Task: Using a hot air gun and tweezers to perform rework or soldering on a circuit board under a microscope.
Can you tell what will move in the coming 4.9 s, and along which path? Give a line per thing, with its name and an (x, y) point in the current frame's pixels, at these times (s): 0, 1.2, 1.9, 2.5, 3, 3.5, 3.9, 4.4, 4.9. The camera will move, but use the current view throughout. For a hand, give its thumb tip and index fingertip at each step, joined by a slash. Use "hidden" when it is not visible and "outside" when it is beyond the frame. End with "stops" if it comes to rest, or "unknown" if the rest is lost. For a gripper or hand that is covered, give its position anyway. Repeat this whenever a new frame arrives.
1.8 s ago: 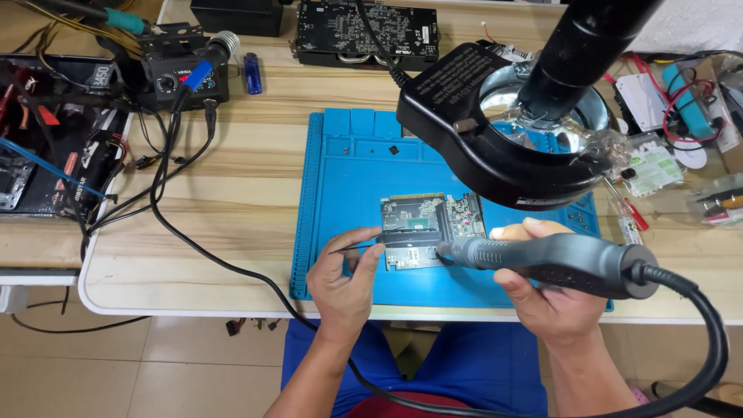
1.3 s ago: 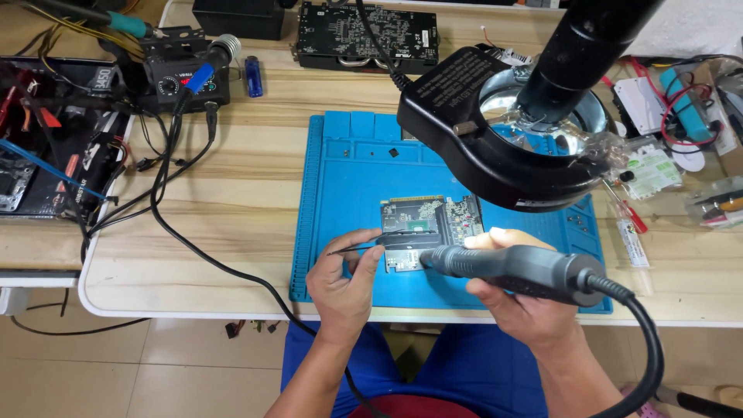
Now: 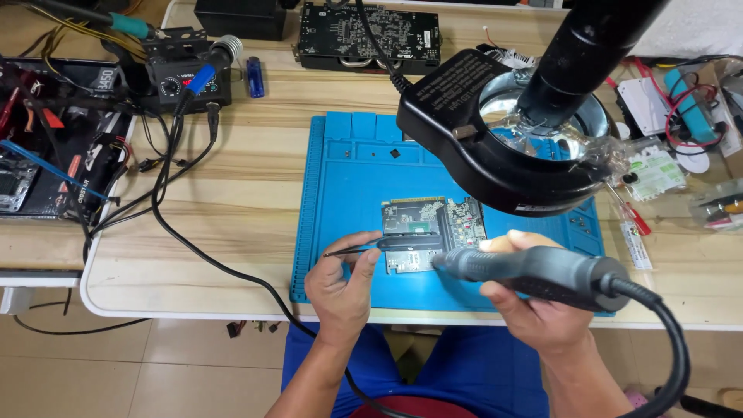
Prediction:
black hot air gun handpiece: (528, 271) (516, 279) (522, 278) (528, 277) (524, 283) (528, 278) (532, 277) (527, 280) (520, 285)
left hand: (375, 253)/(362, 278) (369, 252)/(364, 242) (369, 251)/(365, 241) (372, 252)/(367, 242) (372, 251)/(371, 249) (372, 252)/(370, 253) (370, 252)/(368, 259) (367, 254)/(366, 243) (375, 253)/(372, 257)
right hand: (488, 289)/(517, 236) (478, 298)/(501, 244) (483, 298)/(508, 241) (485, 290)/(515, 234) (484, 300)/(506, 243) (488, 294)/(515, 238) (491, 293)/(518, 237) (487, 296)/(511, 240) (482, 303)/(504, 246)

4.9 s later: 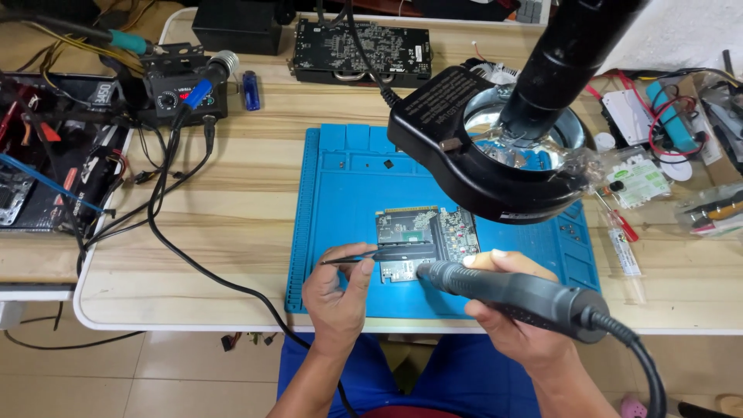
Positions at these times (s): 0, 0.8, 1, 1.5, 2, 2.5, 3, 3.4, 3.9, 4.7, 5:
black hot air gun handpiece: (511, 293) (520, 289) (521, 289) (532, 280) (529, 279) (536, 280) (534, 281) (536, 281) (537, 282) (522, 284) (521, 283)
black tweezers: (362, 257) (370, 261) (372, 261) (378, 263) (383, 264) (389, 268) stops
left hand: (369, 263)/(366, 267) (377, 265)/(372, 276) (377, 266)/(378, 263) (388, 268)/(385, 253) (393, 267)/(394, 265) (401, 269)/(402, 257) stops
right hand: (474, 311)/(494, 255) (481, 304)/(504, 250) (483, 304)/(506, 249) (491, 296)/(520, 243) (488, 295)/(513, 244) (493, 298)/(522, 245) (493, 298)/(520, 248) (494, 297)/(524, 247) (494, 299)/(524, 247) (484, 302)/(512, 250) (484, 300)/(511, 249)

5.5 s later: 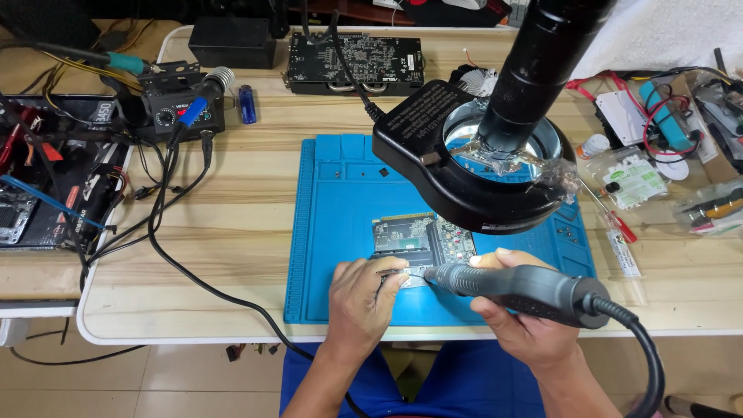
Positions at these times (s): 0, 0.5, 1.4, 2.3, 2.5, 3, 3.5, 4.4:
black hot air gun handpiece: (517, 288) (518, 288) (520, 286) (518, 282) (520, 280) (521, 282) (516, 280) (524, 275)
right hand: (477, 305)/(505, 254) (479, 306)/(506, 253) (481, 303)/(508, 252) (482, 304)/(504, 249) (483, 302)/(505, 248) (482, 303)/(505, 248) (480, 303)/(501, 252) (481, 290)/(509, 239)

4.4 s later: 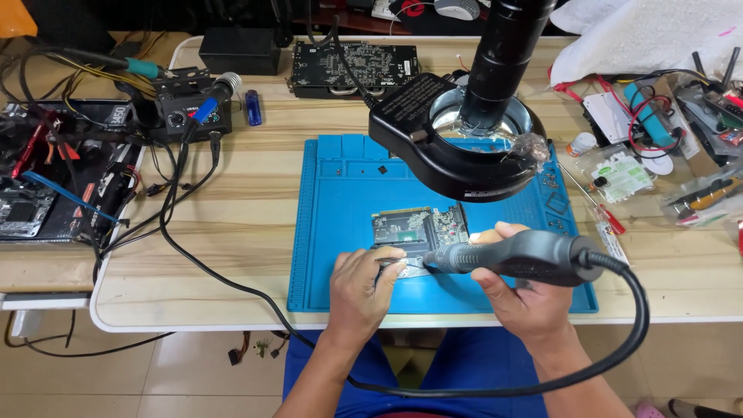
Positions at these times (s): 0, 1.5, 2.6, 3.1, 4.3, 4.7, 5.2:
black tweezers: (388, 261) (386, 264) (386, 264) (386, 265) (385, 265) (385, 265) (328, 246)
left hand: (402, 261)/(401, 254) (402, 262)/(402, 254) (401, 262)/(402, 254) (402, 264)/(402, 254) (401, 263)/(401, 253) (400, 264)/(399, 254) (335, 243)/(333, 236)

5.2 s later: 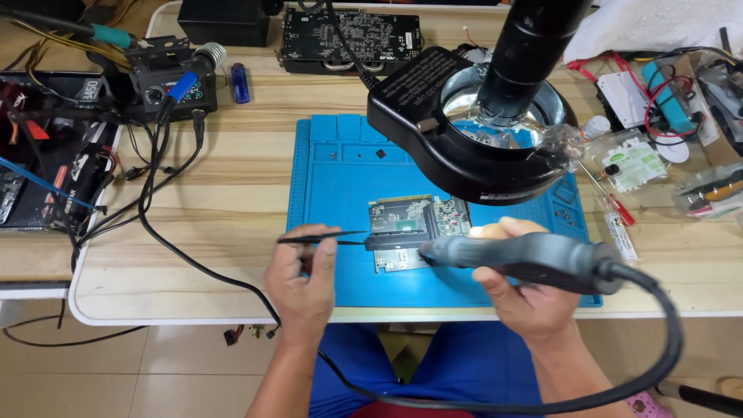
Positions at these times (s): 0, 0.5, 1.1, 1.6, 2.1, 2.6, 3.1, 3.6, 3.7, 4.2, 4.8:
black hot air gun handpiece: (522, 257) (505, 262) (510, 262) (517, 255) (507, 262) (511, 265) (520, 255) (506, 265) (517, 256) (505, 267) (511, 274)
black tweezers: (322, 238) (285, 235) (289, 234) (297, 230) (299, 227) (297, 225) (297, 226) (295, 226) (295, 227) (305, 229) (317, 233)
left hand: (329, 235)/(327, 227) (278, 237)/(279, 227) (279, 228)/(286, 227) (288, 227)/(290, 222) (293, 223)/(292, 218) (297, 227)/(294, 219) (294, 228)/(295, 223) (289, 228)/(292, 222) (288, 229)/(291, 224) (304, 229)/(301, 222) (321, 235)/(321, 232)
right hand: (476, 272)/(504, 220) (468, 285)/(488, 231) (469, 287)/(493, 229) (473, 272)/(508, 220) (463, 279)/(493, 227) (468, 284)/(498, 230) (474, 272)/(512, 220) (462, 283)/(492, 231) (472, 272)/(507, 222) (464, 285)/(492, 234) (468, 289)/(498, 236)

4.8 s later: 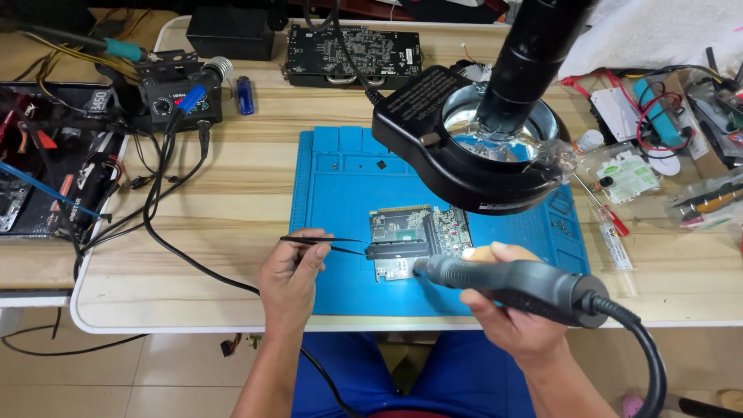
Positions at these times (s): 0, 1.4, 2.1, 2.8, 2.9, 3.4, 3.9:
black hot air gun handpiece: (511, 283) (528, 267) (536, 271) (535, 271) (535, 272) (529, 273) (526, 271)
black tweezers: (320, 243) (362, 258) (381, 263) stops
left hand: (324, 244)/(324, 241) (378, 260)/(377, 248) (397, 264)/(397, 258) stops
right hand: (469, 298)/(498, 246) (484, 285)/(513, 236) (491, 290)/(519, 239) (488, 288)/(520, 240) (488, 287)/(520, 240) (484, 290)/(514, 243) (481, 288)/(511, 241)

